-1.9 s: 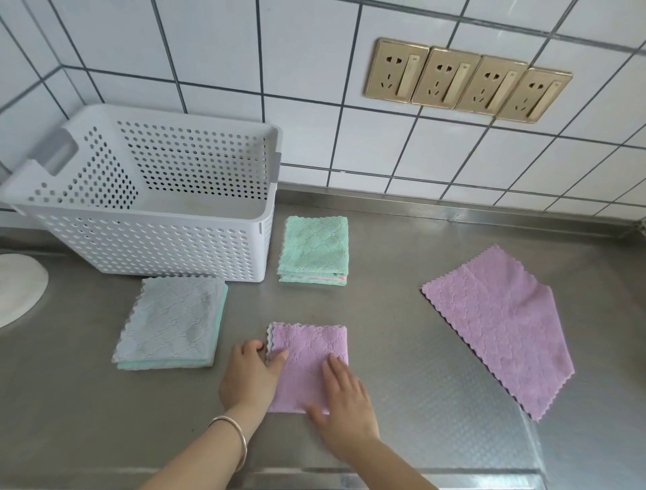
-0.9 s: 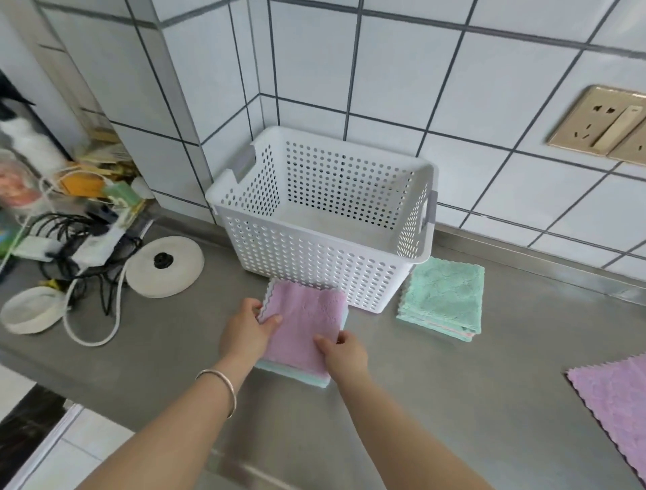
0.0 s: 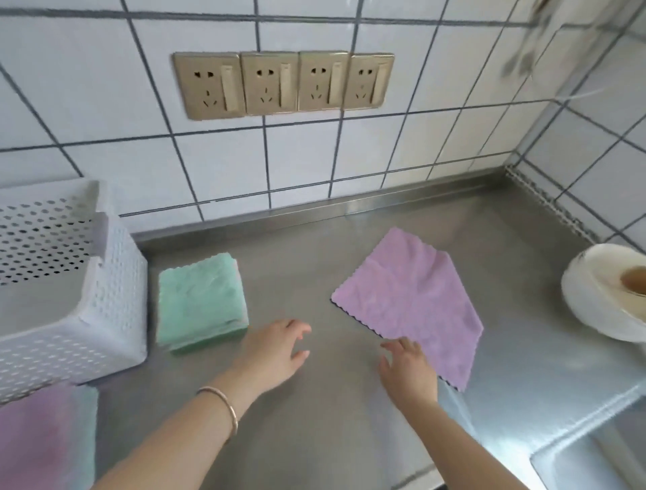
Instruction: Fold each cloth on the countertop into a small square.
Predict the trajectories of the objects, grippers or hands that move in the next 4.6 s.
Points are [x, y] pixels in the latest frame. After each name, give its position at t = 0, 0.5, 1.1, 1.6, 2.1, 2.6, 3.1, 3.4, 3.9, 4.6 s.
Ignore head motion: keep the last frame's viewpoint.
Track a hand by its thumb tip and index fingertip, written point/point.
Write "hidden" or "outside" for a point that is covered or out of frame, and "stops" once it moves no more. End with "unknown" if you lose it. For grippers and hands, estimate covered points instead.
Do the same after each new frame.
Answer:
two-sided purple and gray cloth: [414, 298] [408, 292] [360, 293] [293, 319] [336, 443] [333, 423] [326, 421] [329, 421] [330, 412] [298, 408]
left hand: [310, 345]/[312, 324] [386, 356]/[404, 328] [290, 245]/[296, 250] [154, 393]/[181, 371] outside [239, 408]/[236, 414] [229, 409]/[222, 417] [245, 414]/[234, 405] [332, 461]/[321, 415] [286, 412]/[270, 440]
right hand: [387, 359]/[383, 344] [424, 358]/[421, 352] [425, 268]/[450, 265] [394, 311]/[396, 321] [421, 443]/[434, 446] [395, 374]/[397, 385] [383, 361]/[385, 365] [390, 352]/[406, 366] [400, 419]/[412, 413] [294, 486]/[285, 482]

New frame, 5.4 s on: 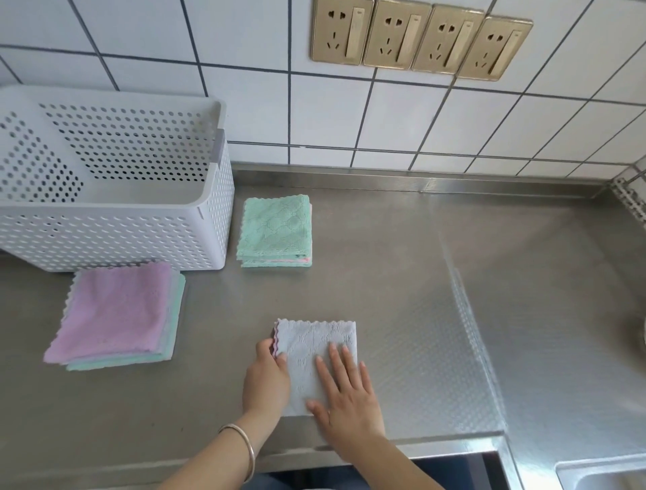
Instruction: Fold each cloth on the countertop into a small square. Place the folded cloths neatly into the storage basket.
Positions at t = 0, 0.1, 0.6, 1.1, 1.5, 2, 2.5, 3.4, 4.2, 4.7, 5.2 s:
two-sided purple and gray cloth: [315, 364] [316, 365] [319, 370] [285, 229] [281, 224] [284, 235] [293, 280] [68, 117] [118, 197] [109, 198] [114, 199]
stack of mint green and pink cloths: [276, 231] [276, 231] [276, 231] [276, 231] [276, 231] [283, 251] [294, 311] [20, 151] [92, 215] [79, 211] [90, 218]
left hand: [278, 351]/[272, 342] [280, 351]/[274, 344] [291, 361]/[275, 368] [254, 224]/[241, 224] [259, 227]/[246, 215] [268, 231]/[245, 232] [273, 271]/[262, 276] [19, 95]/[34, 116] [86, 188]/[85, 191] [81, 168]/[90, 161] [98, 220]/[105, 175]
right hand: [312, 387]/[324, 360] [311, 390]/[326, 353] [345, 376]/[346, 367] [309, 232]/[308, 229] [301, 222]/[316, 222] [306, 217]/[318, 239] [314, 261]/[320, 284] [95, 104]/[103, 126] [134, 191]/[148, 204] [111, 188]/[117, 201] [121, 210]/[129, 176]

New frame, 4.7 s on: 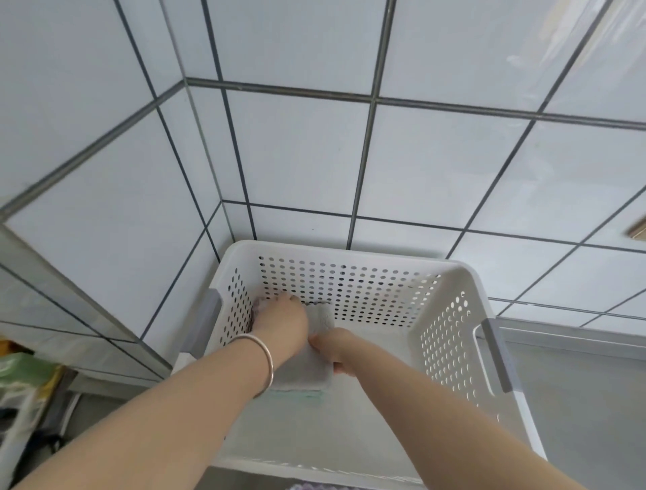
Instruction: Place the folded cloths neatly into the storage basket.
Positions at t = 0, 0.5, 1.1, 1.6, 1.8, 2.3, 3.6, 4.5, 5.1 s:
purple cloth with gray backing: outside outside outside outside outside outside [378, 352] [368, 358] [374, 362]
two-sided purple and gray cloth: [306, 354] [303, 347] [289, 343] stops
stack of gray and green cloths: hidden hidden hidden outside outside outside [376, 401] [373, 405] [372, 409]
left hand: [287, 320]/[288, 304] [288, 378]/[291, 313] [342, 316]/[348, 287] outside outside outside [333, 337]/[336, 328] [348, 401]/[343, 326] [286, 287]/[267, 249]
right hand: [309, 342]/[308, 353] [314, 369]/[318, 318] [339, 343]/[330, 304] outside outside outside [413, 343]/[408, 343] [364, 409]/[358, 332] [450, 293]/[453, 264]

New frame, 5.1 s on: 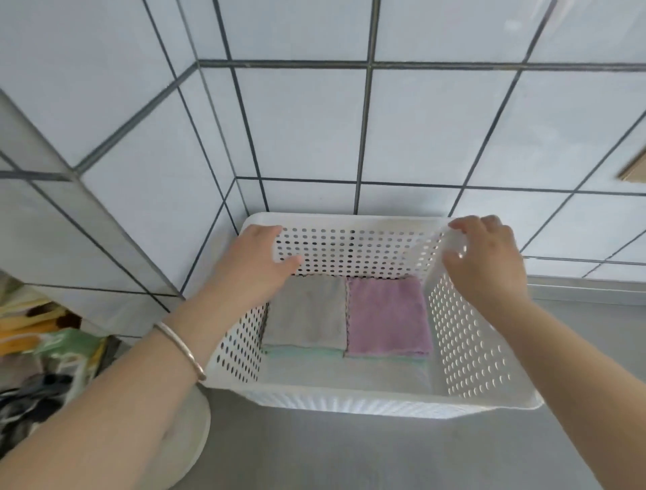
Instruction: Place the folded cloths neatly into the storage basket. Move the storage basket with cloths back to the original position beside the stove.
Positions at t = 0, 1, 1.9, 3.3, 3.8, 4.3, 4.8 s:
purple cloth with gray backing: [387, 316] [487, 401] hidden hidden hidden hidden hidden
two-sided purple and gray cloth: [307, 313] [364, 366] outside hidden hidden hidden hidden
stack of gray and green cloths: [387, 358] [489, 470] hidden hidden hidden hidden hidden
stack of mint green and pink cloths: [303, 352] [360, 433] outside hidden hidden hidden hidden
white perforated storage basket: [358, 321] [440, 397] hidden hidden hidden hidden hidden
left hand: [301, 250]/[281, 219] [290, 301]/[311, 296] unknown
right hand: [453, 247]/[455, 221] outside unknown

